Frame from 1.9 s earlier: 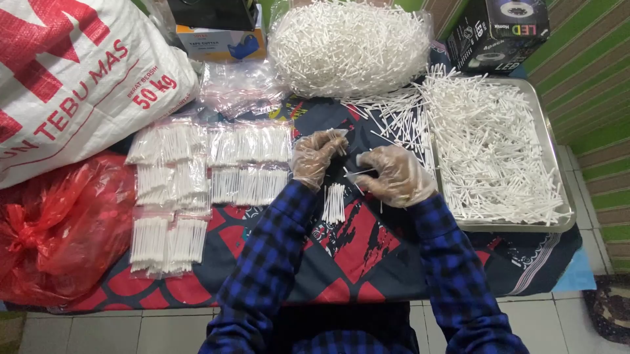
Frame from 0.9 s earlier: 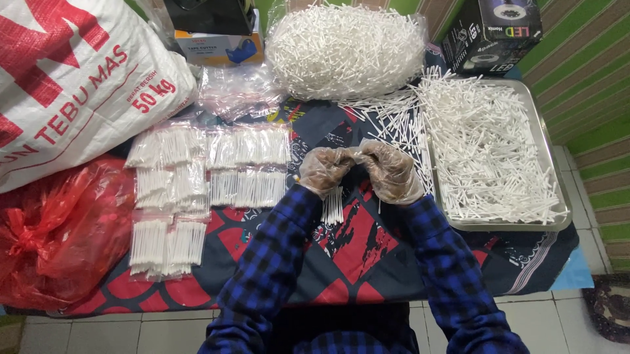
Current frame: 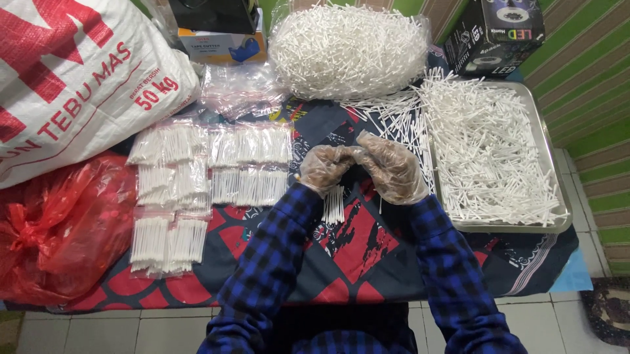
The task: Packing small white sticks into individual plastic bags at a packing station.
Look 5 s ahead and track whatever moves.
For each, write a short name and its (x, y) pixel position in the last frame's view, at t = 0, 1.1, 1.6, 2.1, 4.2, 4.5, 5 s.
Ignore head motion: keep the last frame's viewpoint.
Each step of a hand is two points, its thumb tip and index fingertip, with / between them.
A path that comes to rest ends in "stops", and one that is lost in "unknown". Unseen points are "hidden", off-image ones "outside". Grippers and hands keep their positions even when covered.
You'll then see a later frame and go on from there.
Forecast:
left hand: (346, 156)/(354, 147) (325, 221)/(326, 205) (326, 231)/(324, 212) (326, 230)/(323, 210) (198, 136)/(197, 129) (201, 146)/(195, 132) (208, 118)/(201, 118)
right hand: (359, 153)/(359, 139) (328, 228)/(332, 218) (342, 216)/(344, 220) (349, 219)/(351, 208) (185, 107)/(194, 114) (222, 123)/(222, 108) (244, 116)/(241, 103)

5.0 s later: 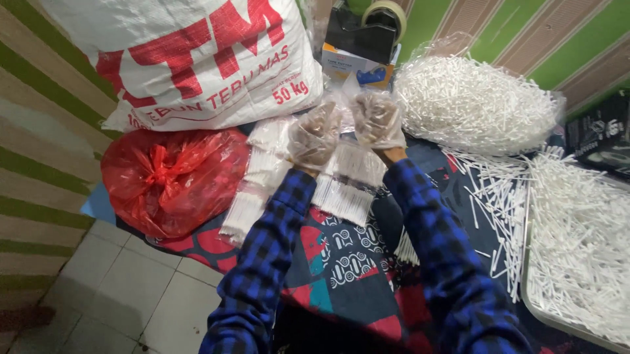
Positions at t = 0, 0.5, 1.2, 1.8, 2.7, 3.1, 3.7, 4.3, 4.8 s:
small clear zip bag: (345, 96) (429, 155) (456, 182) (451, 173) (452, 174) (464, 181) (459, 189) (455, 198) (450, 215)
left hand: (336, 121)/(331, 120) (423, 163)/(423, 159) (436, 188)/(438, 189) (426, 184)/(420, 187) (434, 189)/(430, 181) (445, 164)/(429, 148) (444, 186)/(441, 174) (435, 198)/(429, 199) (428, 206)/(426, 209)
right hand: (359, 128)/(359, 115) (432, 163)/(439, 149) (448, 195)/(446, 193) (467, 194)/(468, 188) (438, 195)/(455, 189) (437, 195)/(441, 191) (456, 191)/(458, 189) (461, 199)/(461, 204) (454, 209)/(450, 211)

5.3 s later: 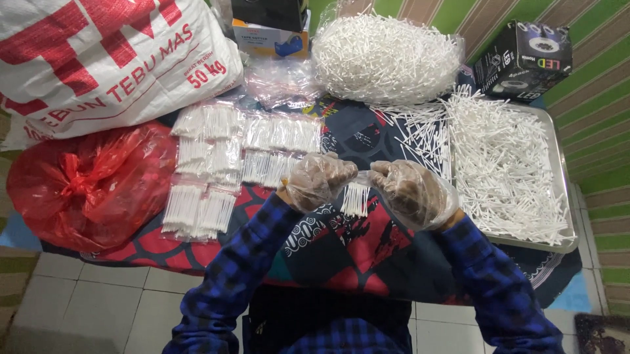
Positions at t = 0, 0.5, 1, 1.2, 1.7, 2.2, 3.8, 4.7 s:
small clear zip bag: (362, 178) (362, 176) (344, 167) (345, 168) (346, 167) (344, 170) (345, 170) (356, 174)
left hand: (345, 160)/(341, 170) (338, 153)/(337, 160) (329, 155)/(323, 150) (327, 149)/(323, 152) (336, 151)/(323, 148) (330, 148)/(323, 148) (336, 160)/(325, 167) (348, 168)/(335, 180)
right hand: (370, 173)/(369, 176) (369, 168)/(366, 169) (355, 197)/(372, 198) (361, 193)/(370, 199) (367, 181)/(374, 186) (373, 180)/(375, 184) (379, 159)/(379, 154) (357, 159)/(365, 152)

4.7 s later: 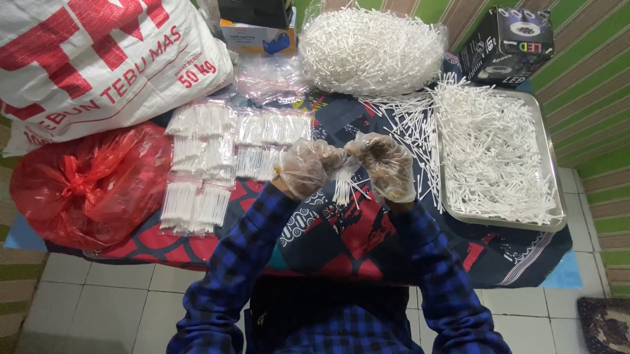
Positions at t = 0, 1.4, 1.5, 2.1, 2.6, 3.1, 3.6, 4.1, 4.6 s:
left hand: (341, 160)/(329, 172) (344, 160)/(336, 168) (343, 159)/(335, 168) (354, 161)/(336, 172) (355, 160)/(332, 169) (341, 157)/(319, 167) (342, 161)/(316, 170) (343, 163)/(327, 171) (343, 158)/(331, 167)
right hand: (346, 148)/(353, 141) (361, 163)/(361, 150) (363, 163)/(363, 154) (361, 162)/(363, 153) (366, 164)/(368, 153) (357, 188)/(359, 186) (368, 164)/(370, 154) (356, 157)/(362, 140) (350, 158)/(353, 147)

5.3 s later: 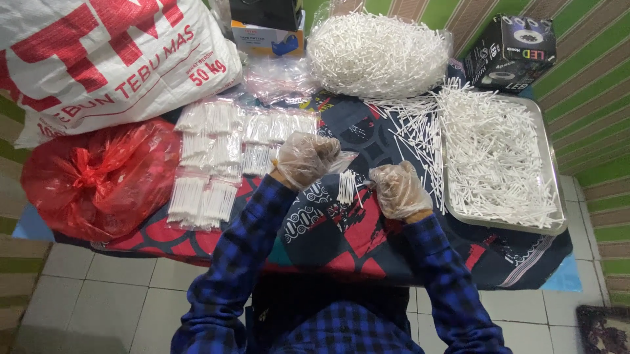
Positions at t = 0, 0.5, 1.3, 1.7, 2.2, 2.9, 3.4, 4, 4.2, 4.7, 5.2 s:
bunch of white cotton swabs: (346, 187) (346, 186) (345, 187) (346, 185) (365, 160) (352, 166) (348, 164) (349, 163) (346, 165) (344, 161) (338, 160)
left hand: (335, 148)/(327, 158) (334, 155)/(327, 161) (331, 153)/(327, 163) (329, 156)/(324, 163) (339, 154)/(327, 160) (342, 160)/(335, 165) (343, 156)/(334, 164) (339, 134)/(328, 158) (339, 141)/(331, 161) (336, 143)/(330, 159) (335, 154)/(323, 161)
right hand: (377, 186)/(383, 174) (348, 184)/(363, 182) (355, 180)/(364, 183) (359, 174)/(363, 175) (376, 164)/(382, 149) (361, 171)/(367, 146) (360, 153)/(366, 137) (355, 156)/(361, 146) (352, 165)/(353, 155) (363, 162)/(368, 157) (343, 178)/(350, 182)

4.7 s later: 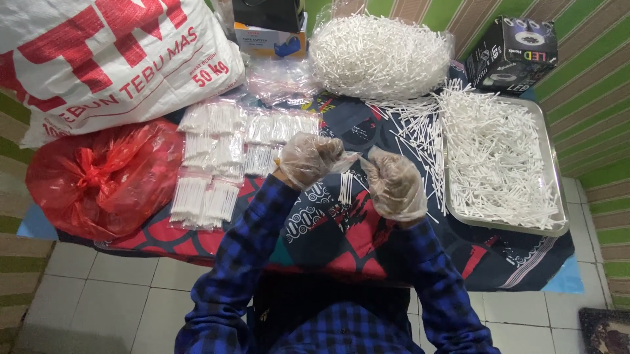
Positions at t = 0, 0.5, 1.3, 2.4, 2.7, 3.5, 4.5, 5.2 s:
left hand: (337, 143)/(332, 159) (336, 155)/(325, 161) (331, 153)/(323, 160) (332, 149)/(320, 155) (332, 155)/(322, 160) (347, 154)/(333, 162) (343, 146)/(340, 157) (340, 149)/(340, 152)
right hand: (364, 162)/(369, 157) (345, 179)/(351, 183) (366, 171)/(367, 169) (355, 168)/(357, 162) (348, 157)/(349, 150) (367, 165)/(373, 149) (370, 158)/(366, 146) (352, 167)/(354, 156)

